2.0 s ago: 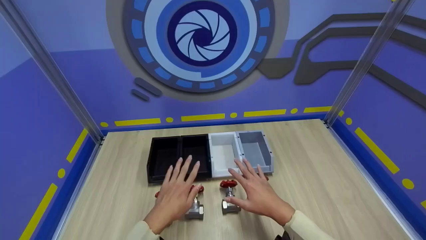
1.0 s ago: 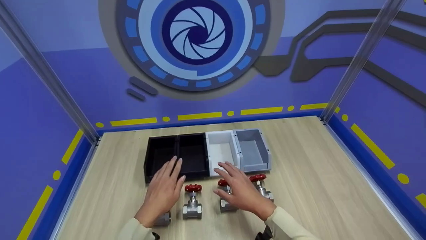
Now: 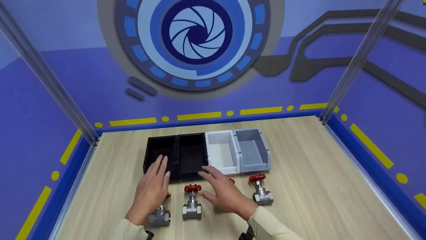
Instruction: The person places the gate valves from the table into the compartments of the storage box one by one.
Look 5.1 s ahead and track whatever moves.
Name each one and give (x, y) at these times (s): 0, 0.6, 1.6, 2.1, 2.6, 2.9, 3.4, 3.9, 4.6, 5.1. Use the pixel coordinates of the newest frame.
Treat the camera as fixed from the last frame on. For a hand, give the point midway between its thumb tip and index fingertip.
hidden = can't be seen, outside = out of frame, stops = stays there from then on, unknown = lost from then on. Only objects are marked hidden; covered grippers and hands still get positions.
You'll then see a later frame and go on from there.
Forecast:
left hand: (171, 167) (162, 167) (153, 165) (149, 164) stops
right hand: (201, 183) (192, 188) (176, 195) (172, 197) (170, 198) (169, 201) (165, 205) (162, 208) stops

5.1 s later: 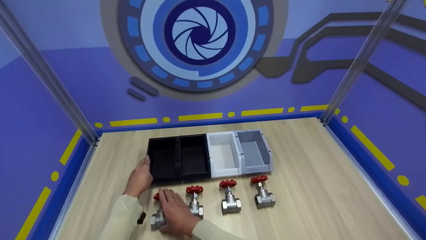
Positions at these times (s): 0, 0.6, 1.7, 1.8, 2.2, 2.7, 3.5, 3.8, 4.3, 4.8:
metal gate valve with red handwheel: (161, 211) (161, 212) (159, 209) (159, 208) (159, 204) (159, 196) (160, 189) (161, 187) (161, 182) (162, 177)
right hand: (163, 211) (163, 211) (161, 207) (161, 207) (160, 202) (160, 195) (161, 188) (163, 187) (163, 182) (164, 177)

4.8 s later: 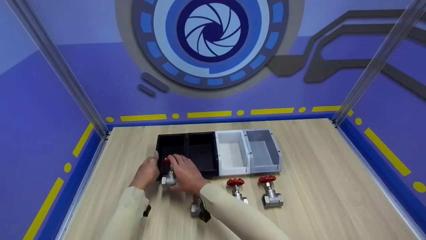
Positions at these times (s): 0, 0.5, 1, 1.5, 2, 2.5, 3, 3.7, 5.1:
metal gate valve with red handwheel: (170, 173) (172, 170) (172, 167) (171, 166) (170, 163) (170, 161) (171, 161) stops
right hand: (172, 173) (174, 170) (175, 167) (174, 165) (173, 163) (173, 160) stops

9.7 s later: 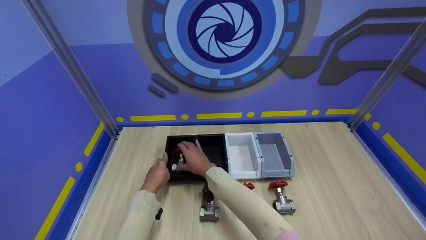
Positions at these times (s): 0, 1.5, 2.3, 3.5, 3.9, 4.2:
left hand: (169, 162) (168, 162) (169, 163) (181, 157) (189, 158) (194, 158)

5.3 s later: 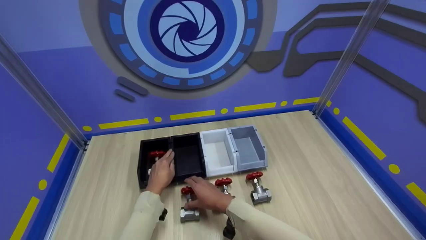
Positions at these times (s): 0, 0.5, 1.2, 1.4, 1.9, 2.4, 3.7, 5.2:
metal gate valve with red handwheel: (190, 205) (190, 205) (190, 205) (190, 205) (189, 205) (189, 206) (188, 204) (189, 194)
right hand: (188, 194) (188, 201) (189, 205) (189, 205) (189, 204) (188, 204) (187, 202) (188, 193)

